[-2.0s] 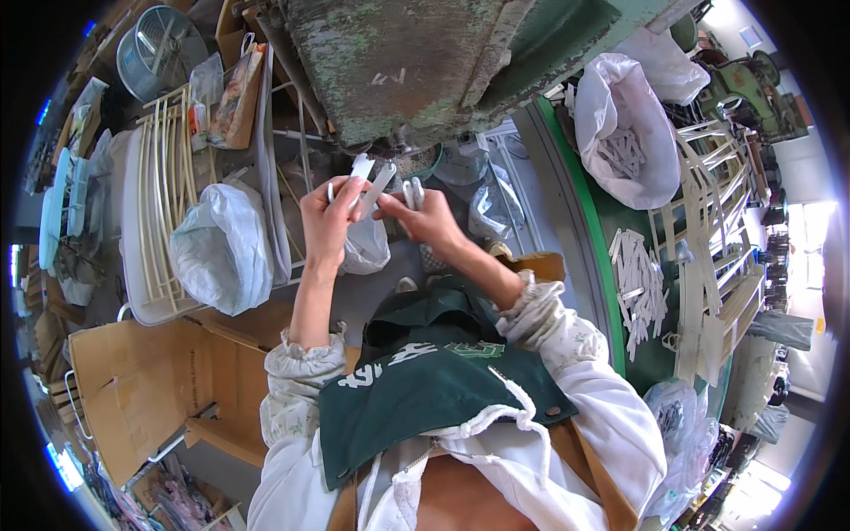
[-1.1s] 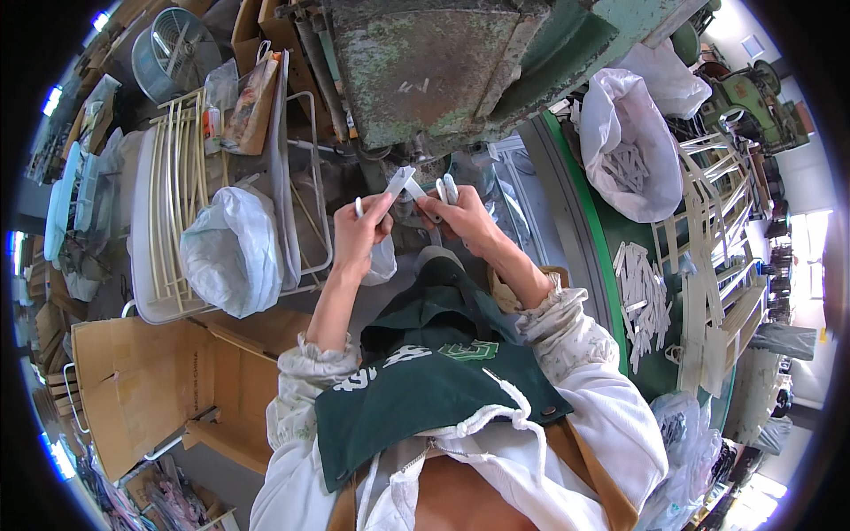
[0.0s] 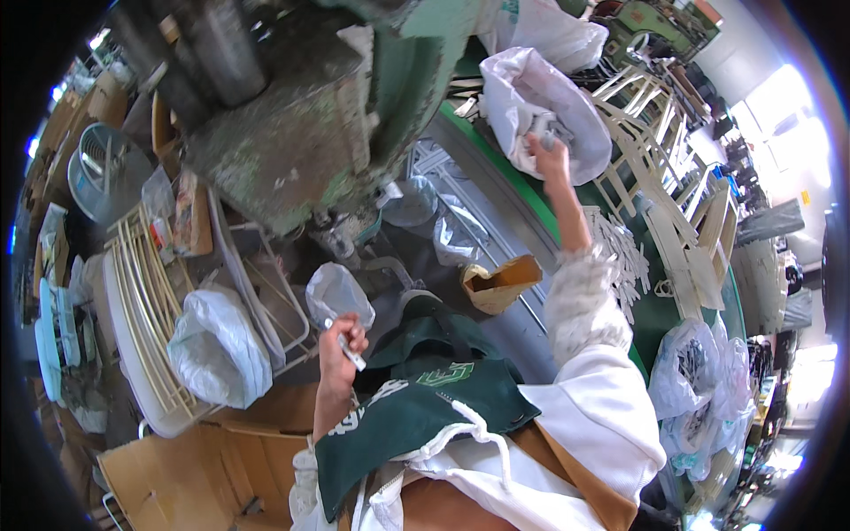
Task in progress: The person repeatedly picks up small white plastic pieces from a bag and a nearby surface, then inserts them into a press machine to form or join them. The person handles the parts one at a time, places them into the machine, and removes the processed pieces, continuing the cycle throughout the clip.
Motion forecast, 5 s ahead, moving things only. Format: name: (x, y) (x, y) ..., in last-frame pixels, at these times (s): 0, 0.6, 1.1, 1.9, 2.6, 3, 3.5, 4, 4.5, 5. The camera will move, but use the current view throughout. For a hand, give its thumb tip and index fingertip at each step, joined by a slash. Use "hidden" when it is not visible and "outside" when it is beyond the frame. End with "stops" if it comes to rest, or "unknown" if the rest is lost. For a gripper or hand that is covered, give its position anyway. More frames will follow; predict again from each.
white plastic bracket: (347, 348) (313, 267) (317, 271) (313, 294) (324, 253) (324, 257) (317, 257) hidden hidden hidden
bunch of flat white strips: (545, 137) (360, 233) hidden hidden (357, 235) (371, 245) (368, 239) (507, 150) (355, 229) (382, 217)
flat white strip: hidden hidden hidden hidden hidden hidden hidden hidden (327, 245) (348, 243)
left hand: (347, 320)/(354, 314) (334, 243)/(340, 257) (330, 250)/(338, 257) (319, 308)/(317, 293) (323, 264)/(329, 257) (321, 269)/(332, 279) (315, 261)/(327, 273) (347, 281)/(362, 278) (344, 259)/(354, 254) (271, 306)/(263, 302)
right hand: (522, 144)/(523, 147) (349, 242)/(347, 247) (342, 225)/(341, 216) (346, 230)/(347, 232) (344, 253)/(353, 252) (356, 262)/(364, 272) (356, 255)/(361, 268) (491, 159)/(488, 158) (338, 240)/(351, 253) (364, 225)/(369, 239)

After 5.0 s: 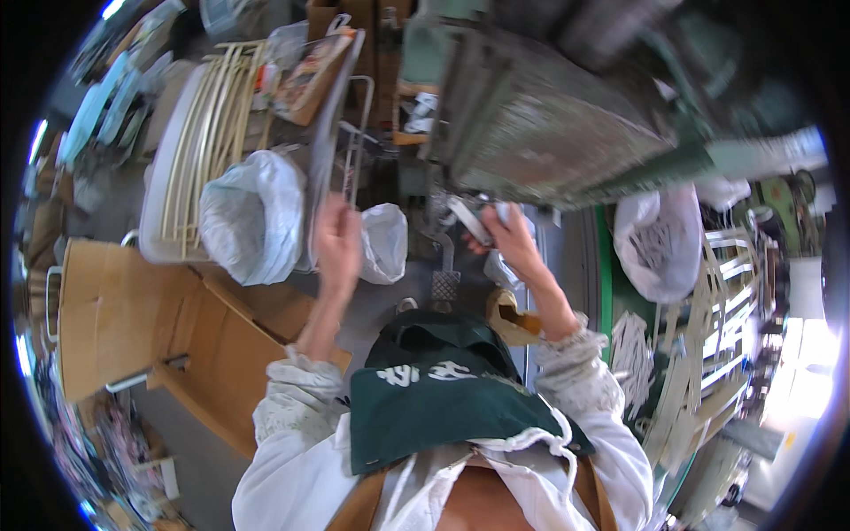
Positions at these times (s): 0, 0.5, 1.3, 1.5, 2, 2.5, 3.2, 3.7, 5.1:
bunch of flat white strips: (502, 214) hidden hidden hidden hidden (487, 209) (474, 221) (483, 233) (488, 215)
white plastic bracket: hidden hidden (236, 227) (235, 229) (415, 234) (436, 218) (441, 207) (435, 215) hidden
white plastic bracket: hidden hidden hidden hidden (399, 231) (412, 212) (415, 199) (402, 213) (412, 235)
white plastic bracket: hidden hidden hidden hidden hidden hidden hidden (394, 226) (410, 269)
left hand: (344, 217)/(338, 208) (271, 230)/(264, 235) (246, 223)/(248, 222) (237, 216)/(241, 209) (411, 237)/(417, 243) (433, 224)/(435, 225) (439, 216)/(439, 220) (427, 225)/(426, 232) (422, 235)/(431, 239)
right hand: (482, 209)/(477, 224) (504, 216)/(505, 216) (495, 192)/(495, 187) (496, 185)/(494, 179) (454, 205)/(452, 200) (465, 222)/(469, 217) (450, 229)/(449, 245) (461, 233)/(452, 245) (464, 215)/(467, 214)

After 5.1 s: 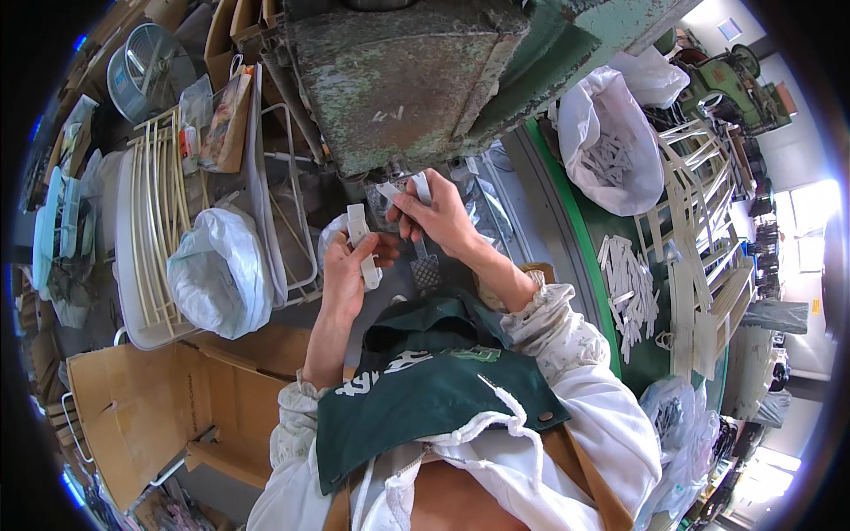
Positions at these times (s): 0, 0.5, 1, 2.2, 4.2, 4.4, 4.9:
white plastic bracket: (359, 232) (351, 247) (367, 228) (372, 206) hidden hidden hidden
white plastic bracket: (368, 265) (361, 274) (358, 250) (350, 220) (346, 241) (355, 235) (366, 211)
left hand: (367, 229)/(378, 231) (348, 243)/(362, 240) (362, 232)/(370, 227) (362, 221)/(369, 232) (352, 236)/(366, 222) (355, 232)/(366, 217) (363, 214)/(379, 215)
right hand: (399, 196)/(403, 195) (395, 174)/(384, 161) (405, 175)/(400, 164) (404, 216)/(408, 228) (398, 172)/(394, 165) (403, 169)/(400, 164) (387, 193)/(387, 188)

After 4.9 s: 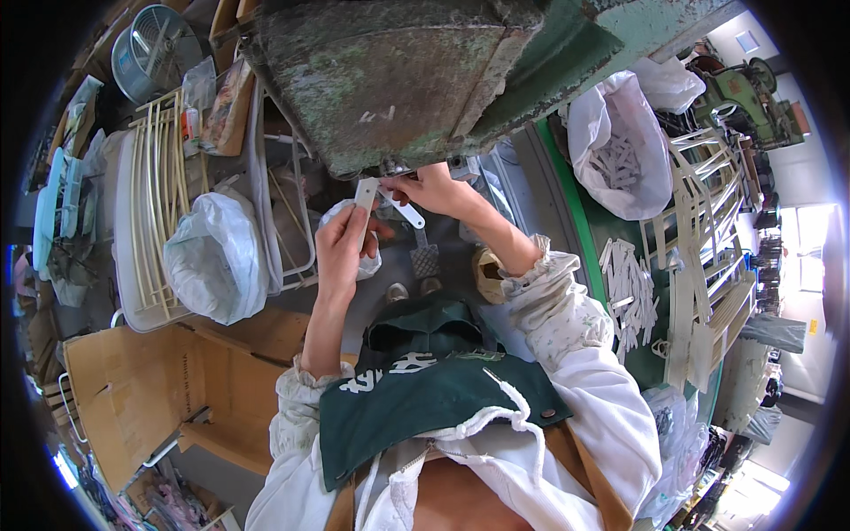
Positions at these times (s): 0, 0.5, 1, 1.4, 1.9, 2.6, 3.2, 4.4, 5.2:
flat white strip: (405, 208) (405, 208) (396, 202) (395, 193) hidden hidden hidden hidden hidden
bunch of flat white strips: hidden hidden hidden hidden hidden (613, 245) (631, 243) (463, 176) hidden
left hand: (361, 207)/(377, 208) (372, 200)/(380, 230) (363, 211)/(372, 227) (357, 204)/(370, 221) (393, 232)/(411, 236) (501, 248)/(506, 251) (513, 249)/(518, 250) (388, 186)/(391, 205) (216, 284)/(213, 285)
right hand: (387, 185)/(388, 179) (398, 189)/(403, 196) (404, 214)/(401, 234) (402, 206)/(401, 229) (623, 183)/(613, 186) (597, 255)/(609, 244) (628, 240)/(633, 237) (426, 165)/(421, 156) (430, 169)/(426, 162)

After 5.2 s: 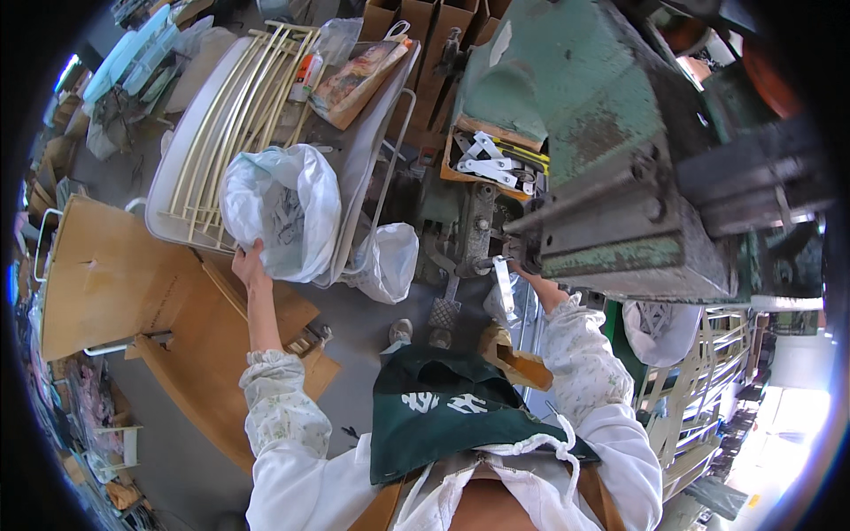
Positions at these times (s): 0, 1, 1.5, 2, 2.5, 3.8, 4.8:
bunch of flat white strips: hidden hidden hidden hidden (531, 333) (500, 377) (528, 287)
bunch of white plastic brackets: hidden hidden (260, 205) (250, 205) (470, 349) (460, 382) (441, 253)
left hand: (261, 238)/(256, 237) (278, 223)/(271, 233) (268, 218)/(264, 214) (252, 206)/(251, 197) (461, 371)/(480, 364) (467, 398)/(470, 383) (469, 267)/(469, 272)
right hand: (516, 250)/(515, 241) (538, 255)/(536, 245) (536, 263)/(535, 252) (507, 261)/(513, 250) (524, 320)/(491, 305) (489, 379)/(475, 364) (504, 287)/(496, 296)

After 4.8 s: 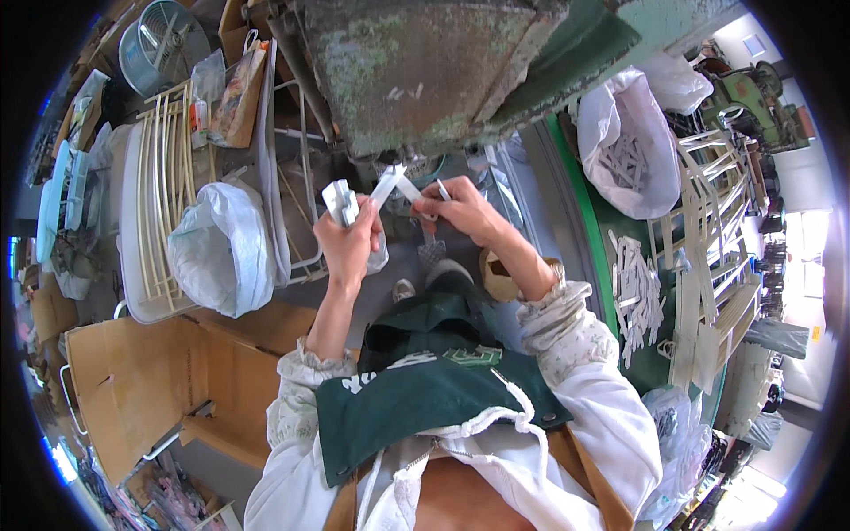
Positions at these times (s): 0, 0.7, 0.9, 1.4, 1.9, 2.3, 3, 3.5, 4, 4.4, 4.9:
bunch of flat white strips: (444, 191) (441, 191) (449, 187) (554, 151) (415, 202) (467, 166) hidden hidden hidden (428, 181) hidden
bunch of white plastic brackets: (340, 203) (336, 204) (329, 197) (366, 262) (365, 235) (364, 239) (365, 234) (364, 218) (363, 213) (373, 214) (336, 200)
flat white strip: hidden hidden hidden hidden (404, 181) (416, 195) stops
left hand: (372, 202)/(376, 206) (369, 203)/(372, 209) (365, 201)/(369, 202) (376, 262)/(385, 244) (373, 225)/(387, 224) (376, 240)/(385, 226) (375, 230)/(387, 226) (362, 212)/(380, 222) (374, 215)/(388, 227) (384, 220)/(396, 224) (372, 206)/(365, 206)
right hand: (417, 203)/(418, 215) (416, 205)/(419, 218) (419, 200)/(417, 212) (548, 159)/(545, 148) (411, 187)/(411, 206) (440, 181)/(447, 166) (415, 165)/(409, 147) (416, 168)/(412, 156) (394, 173)/(394, 169) (404, 194)/(408, 195) (405, 164)/(406, 165)

